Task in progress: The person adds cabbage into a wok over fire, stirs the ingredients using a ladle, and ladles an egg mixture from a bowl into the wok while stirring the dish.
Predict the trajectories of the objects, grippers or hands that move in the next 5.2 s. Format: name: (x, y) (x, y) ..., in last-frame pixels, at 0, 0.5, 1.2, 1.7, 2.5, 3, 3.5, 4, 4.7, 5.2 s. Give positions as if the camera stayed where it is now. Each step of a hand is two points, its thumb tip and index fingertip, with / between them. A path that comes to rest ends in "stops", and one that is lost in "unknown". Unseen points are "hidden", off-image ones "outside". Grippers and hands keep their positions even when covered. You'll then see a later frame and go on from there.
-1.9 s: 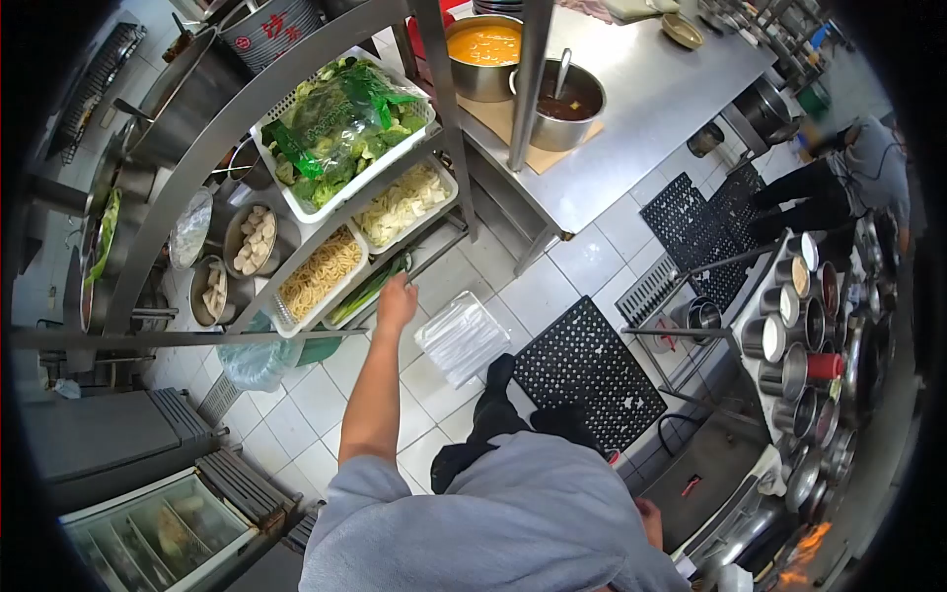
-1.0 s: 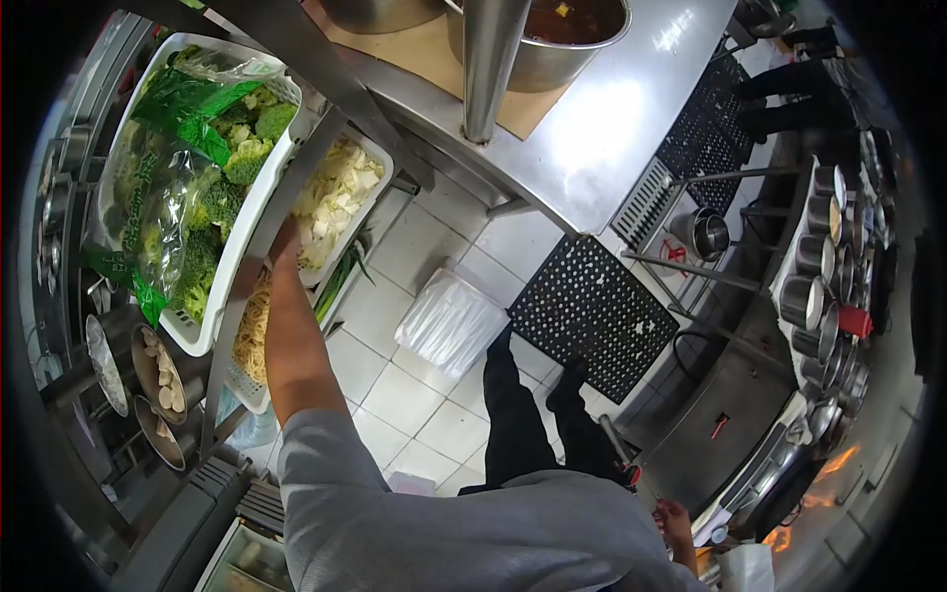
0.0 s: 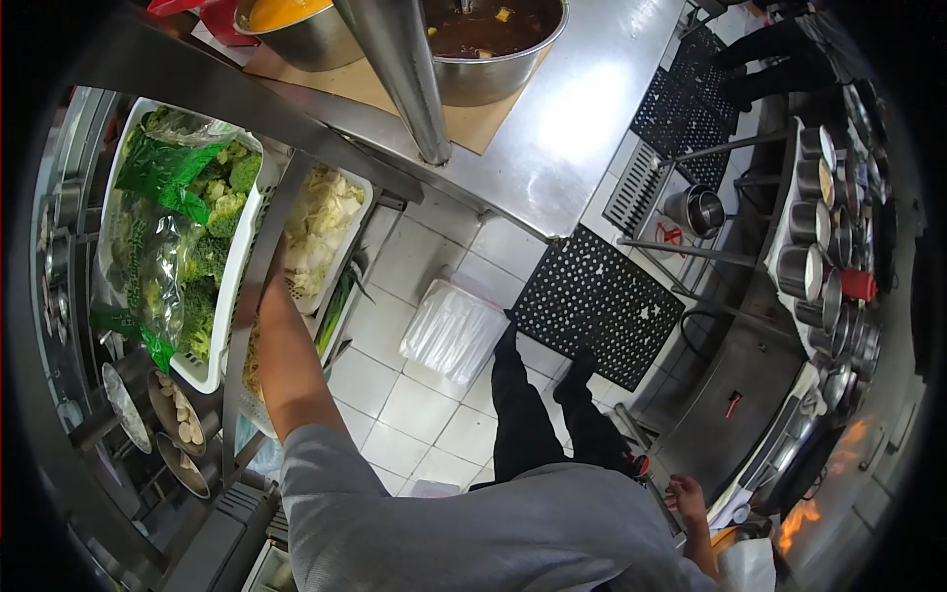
handful of chopped cabbage: (313, 251) (297, 274) (833, 473) (815, 505) hidden hidden hidden hidden hidden hidden
steel ladle with wooden handle: hidden hidden (732, 569) (732, 569) (791, 533) (790, 516) (806, 515) (798, 511) (802, 505) (833, 503)
left hand: (279, 227)/(268, 222) (297, 277)/(298, 262) (835, 472)/(836, 462) (836, 490)/(838, 477) (809, 502)/(810, 491) (826, 475)/(831, 473) (828, 458)/(830, 455) (822, 461)/(823, 459) (825, 443)/(826, 440) (827, 451)/(829, 449)
right hand: (672, 482)/(671, 477) (674, 472)/(672, 467) (670, 481)/(665, 477) (706, 551)/(705, 543) (774, 557)/(775, 556) (787, 525)/(785, 526) (802, 533)/(801, 527) (790, 530)/(792, 526) (806, 512)/(804, 511) (829, 522)/(832, 516)

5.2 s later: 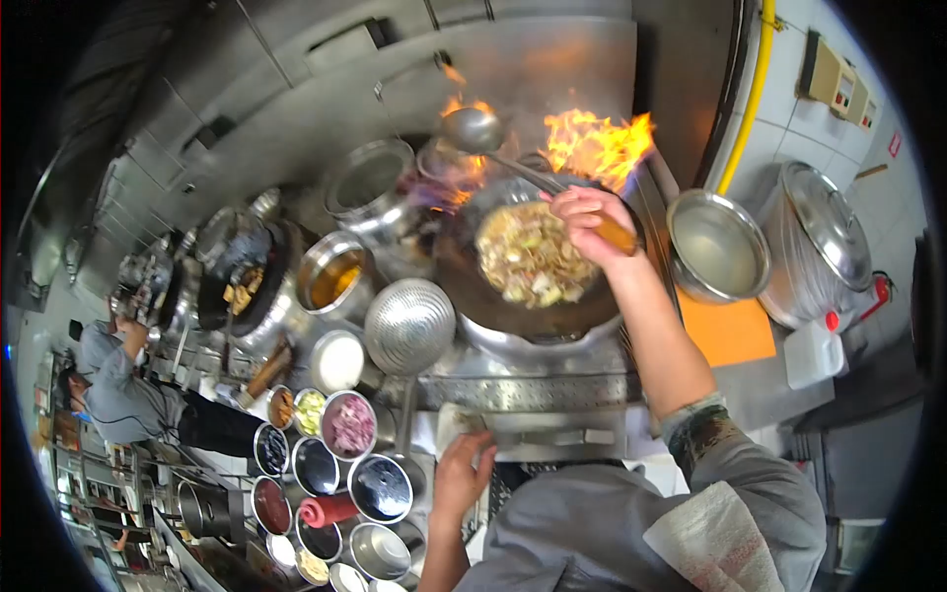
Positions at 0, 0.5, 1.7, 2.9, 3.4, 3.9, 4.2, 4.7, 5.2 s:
steel ladle with wooden handle: (533, 175) (576, 241) (593, 264) (619, 225) (550, 357) (511, 387) (486, 367) (550, 284) (408, 178)
left hand: (490, 451)/(485, 439) (456, 478)/(449, 467) (462, 477)/(457, 465) (463, 465)/(460, 453) (458, 477)/(453, 467) (412, 490)/(410, 481) (399, 491)/(397, 483) (405, 459)/(400, 447) (470, 425)/(433, 412)
right hand: (573, 197)/(559, 198) (594, 286)/(590, 273) (613, 317)/(611, 297) (722, 256)/(715, 235) (832, 241)/(779, 191) (819, 247)/(769, 202) (829, 247)/(786, 206) (789, 240)/(767, 222) (417, 223)/(416, 203)

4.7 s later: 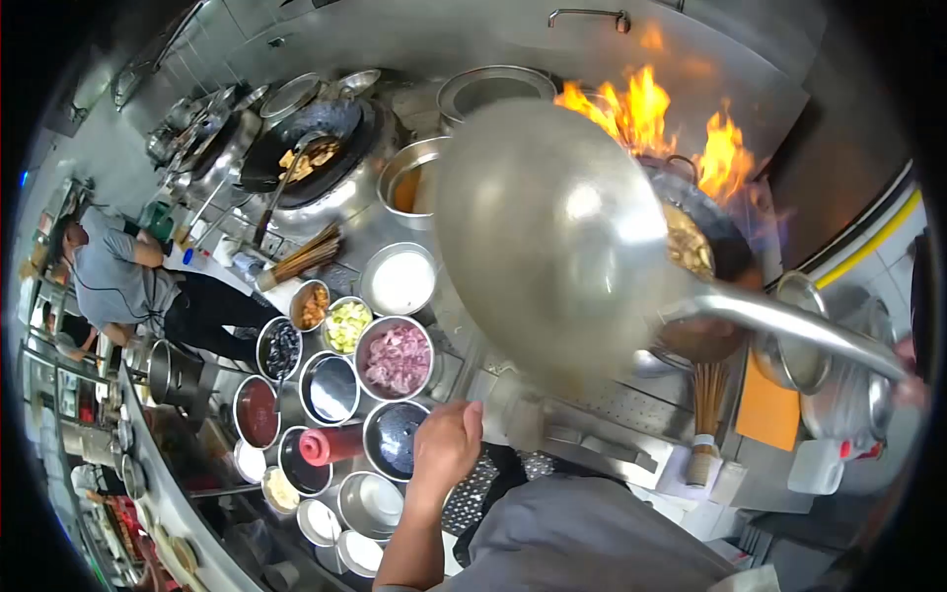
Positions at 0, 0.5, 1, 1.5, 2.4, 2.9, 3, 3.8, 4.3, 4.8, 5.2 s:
steel ladle with wooden handle: (710, 299) (572, 120) (543, 123) (565, 136) (491, 305) (500, 398) (460, 424) (396, 443) (391, 446) (662, 358) (738, 336)
left hand: (482, 417)/(478, 401) (552, 398)/(513, 370) (552, 403)/(525, 385) (551, 402)/(528, 382) (530, 505)/(507, 467) (570, 525)/(555, 502) (583, 527)/(571, 502) (456, 560)/(441, 541) (391, 523)/(380, 508) (287, 441)/(283, 433) (286, 386)/(277, 384)
right hand: (894, 371)/(886, 349) (586, 168)/(586, 148) (556, 155)/(553, 143) (588, 157)/(596, 157) (558, 376)/(543, 323) (562, 453)/(538, 404) (527, 467)/(501, 424) (461, 494)/(442, 450) (457, 505)/(440, 459) (664, 485)/(684, 423) (728, 413)/(745, 370)

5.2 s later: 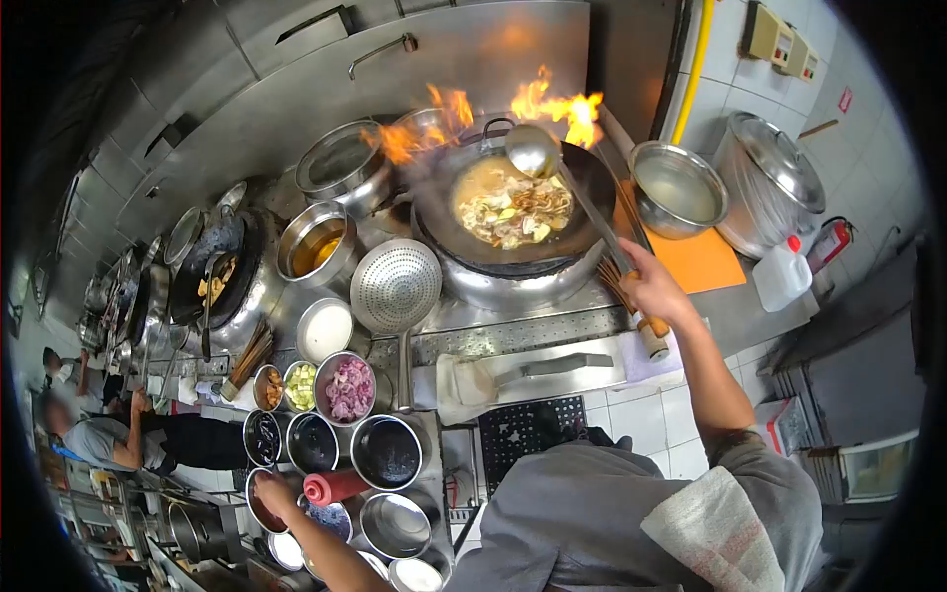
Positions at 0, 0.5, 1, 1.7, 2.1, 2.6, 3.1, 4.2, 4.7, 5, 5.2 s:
steel ladle with wooden handle: (592, 219) (507, 238) (304, 449) (302, 446) (523, 237) (595, 214) (619, 213) (490, 416) (465, 469) (462, 470) (450, 463)
red squeeze bottle: (334, 487) (334, 487) (334, 487) (334, 487) (332, 487) (308, 490) (423, 267) (283, 446) (316, 479) (322, 480) (338, 484)
left hand: (273, 471)/(266, 475) (265, 476)/(266, 479) (263, 480)/(276, 481) (263, 472)/(269, 479) (346, 483)/(308, 491) (311, 472)/(266, 487) (469, 261)/(440, 218) (288, 415)/(232, 426) (317, 469)/(277, 482) (316, 472)/(275, 492) outside
right hand: (627, 283)/(620, 241) (587, 316)/(570, 268) (357, 472)/(336, 442) (357, 462)/(338, 441) (582, 308)/(563, 263) (641, 259)/(626, 225) (666, 281)/(652, 239) (603, 433)/(560, 407) (569, 490)/(530, 463) (573, 497)/(530, 470) (574, 497)/(528, 467)

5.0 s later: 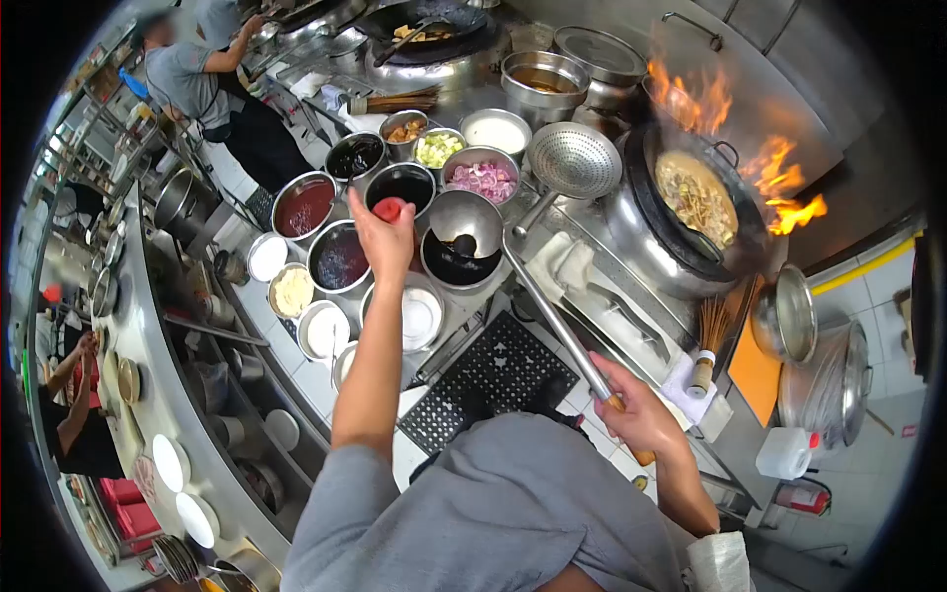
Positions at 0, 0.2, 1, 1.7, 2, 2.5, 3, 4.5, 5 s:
steel ladle with wooden handle: (543, 308) (547, 290) (655, 227) (759, 253) (758, 253) (752, 252) (775, 195) (675, 68) (655, 106)
left hand: (410, 201)/(352, 183) (328, 50)/(209, 15) unknown
right hand: (601, 412)/(592, 357) (609, 409)/(601, 351) (701, 364)/(692, 312) (764, 305)/(762, 279) (756, 304)/(762, 278) (753, 304)/(760, 281) (771, 246)/(777, 228) (685, 81)/(689, 83) (702, 145)/(684, 131)

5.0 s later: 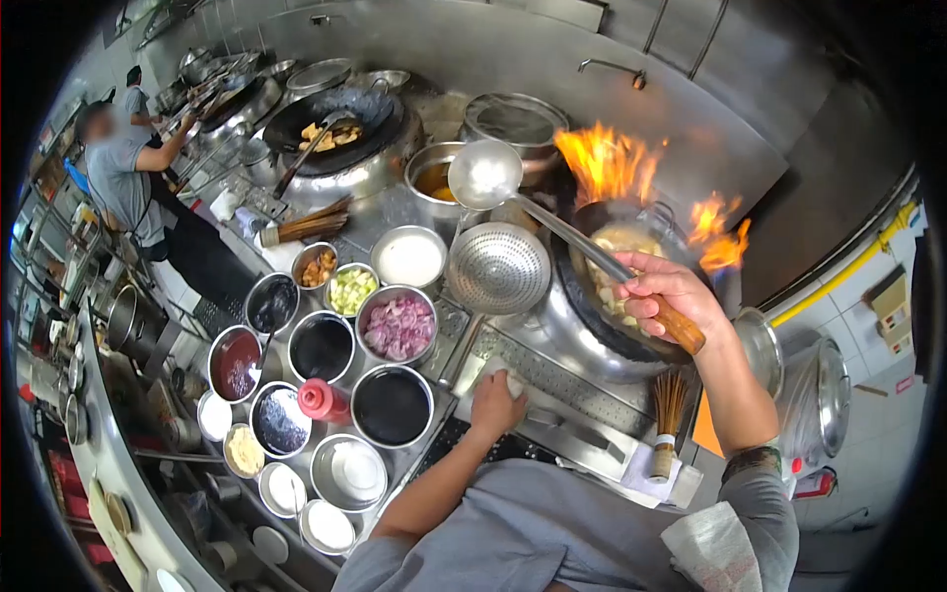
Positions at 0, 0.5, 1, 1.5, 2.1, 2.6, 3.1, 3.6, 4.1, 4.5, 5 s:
black wok: (633, 274) (633, 274) (633, 274) (633, 274) (633, 274) (633, 274) (655, 282) (668, 287) (668, 286) (665, 288) (698, 302)
steel ladle with wooden handle: (574, 240) (496, 288) (492, 317) (482, 322) (493, 331) (503, 332) (502, 332) (519, 327) (505, 332) (510, 323) (503, 331)
left hand: (523, 396)/(504, 373) (527, 387)/(506, 352) (499, 373)/(473, 336) (520, 401)/(505, 368) (514, 402)/(511, 381) (516, 403)/(511, 382) (670, 369)/(659, 359) (689, 368)/(674, 368) (678, 374)/(662, 372) (678, 369)/(662, 366) (668, 419)/(677, 378)
right hand: (634, 286)/(612, 260) (541, 355)/(534, 309) (523, 374)/(516, 337) (515, 375)/(511, 335) (521, 389)/(515, 354) (521, 386)/(518, 345) (528, 397)/(517, 353) (551, 392)/(534, 347) (535, 395)/(521, 356) (537, 387)/(529, 348) (528, 385)/(525, 344)

